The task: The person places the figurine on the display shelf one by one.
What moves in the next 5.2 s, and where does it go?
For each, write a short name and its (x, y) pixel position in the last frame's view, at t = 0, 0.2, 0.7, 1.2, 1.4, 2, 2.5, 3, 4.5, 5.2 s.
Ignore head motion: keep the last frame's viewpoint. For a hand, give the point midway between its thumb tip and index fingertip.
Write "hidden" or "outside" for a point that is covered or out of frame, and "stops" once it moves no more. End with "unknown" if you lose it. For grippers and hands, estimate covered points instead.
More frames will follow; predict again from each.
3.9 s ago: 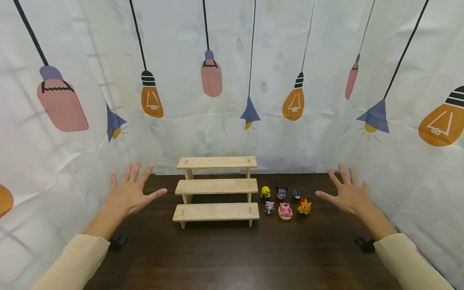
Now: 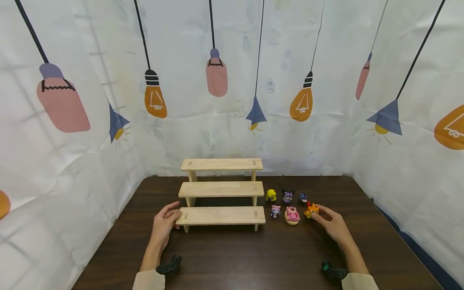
orange and yellow figurine: (312, 210) (312, 210) (312, 209) (312, 208) (311, 206) (302, 203) (289, 201) (271, 197) (227, 185) (214, 183)
right hand: (309, 211) (308, 211) (309, 210) (309, 207) (308, 206) (299, 204) (286, 203) (266, 197) (220, 184) (206, 183)

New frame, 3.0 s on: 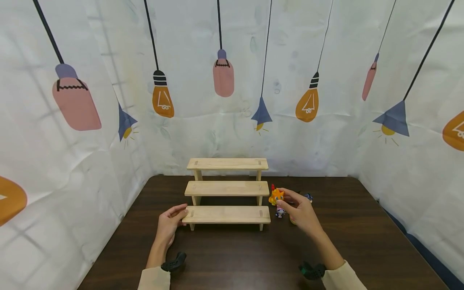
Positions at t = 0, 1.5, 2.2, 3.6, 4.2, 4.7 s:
orange and yellow figurine: (276, 197) (233, 184) (220, 182) (206, 182) stops
right hand: (272, 197) (226, 183) (212, 181) (197, 182) stops

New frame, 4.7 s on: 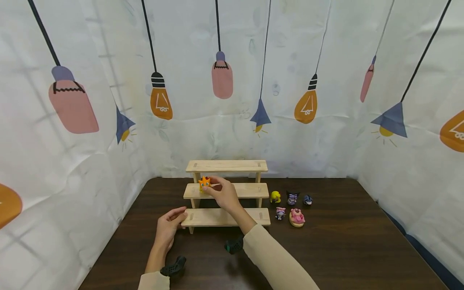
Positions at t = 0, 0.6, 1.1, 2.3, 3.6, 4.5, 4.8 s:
right hand: (197, 183) (214, 186) (246, 193) (294, 206) (290, 217) stops

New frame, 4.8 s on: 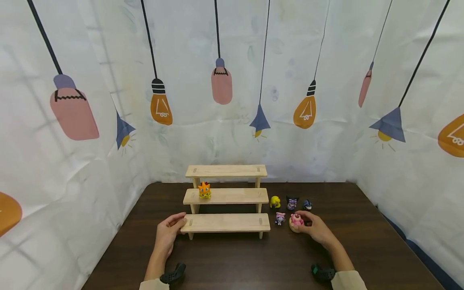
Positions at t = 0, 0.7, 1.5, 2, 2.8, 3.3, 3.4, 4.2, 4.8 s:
pink bear figurine with round base: (296, 222) (296, 217) (289, 210) (280, 209) (261, 202) (250, 196) (247, 194) (234, 191) (229, 191)
right hand: (289, 221) (290, 216) (283, 210) (273, 209) (251, 200) (240, 194) (237, 193) (224, 190) (220, 189)

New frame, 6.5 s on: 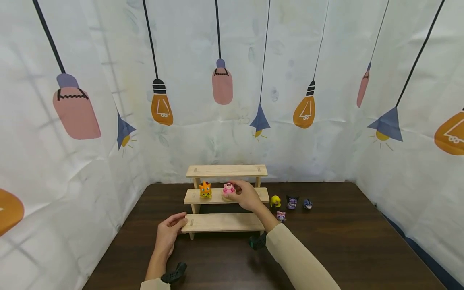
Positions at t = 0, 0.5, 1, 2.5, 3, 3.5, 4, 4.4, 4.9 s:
right hand: (219, 189) (219, 189) (235, 191) (275, 215) stops

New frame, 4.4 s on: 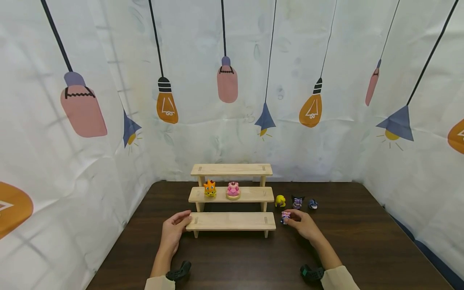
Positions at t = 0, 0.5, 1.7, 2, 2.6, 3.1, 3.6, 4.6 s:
small pink and white figurine: (286, 217) (287, 217) (288, 207) (285, 205) (275, 200) (265, 190) (259, 187) (257, 188)
right hand: (278, 218) (280, 216) (281, 206) (278, 204) (267, 198) (256, 188) (251, 185) (248, 186)

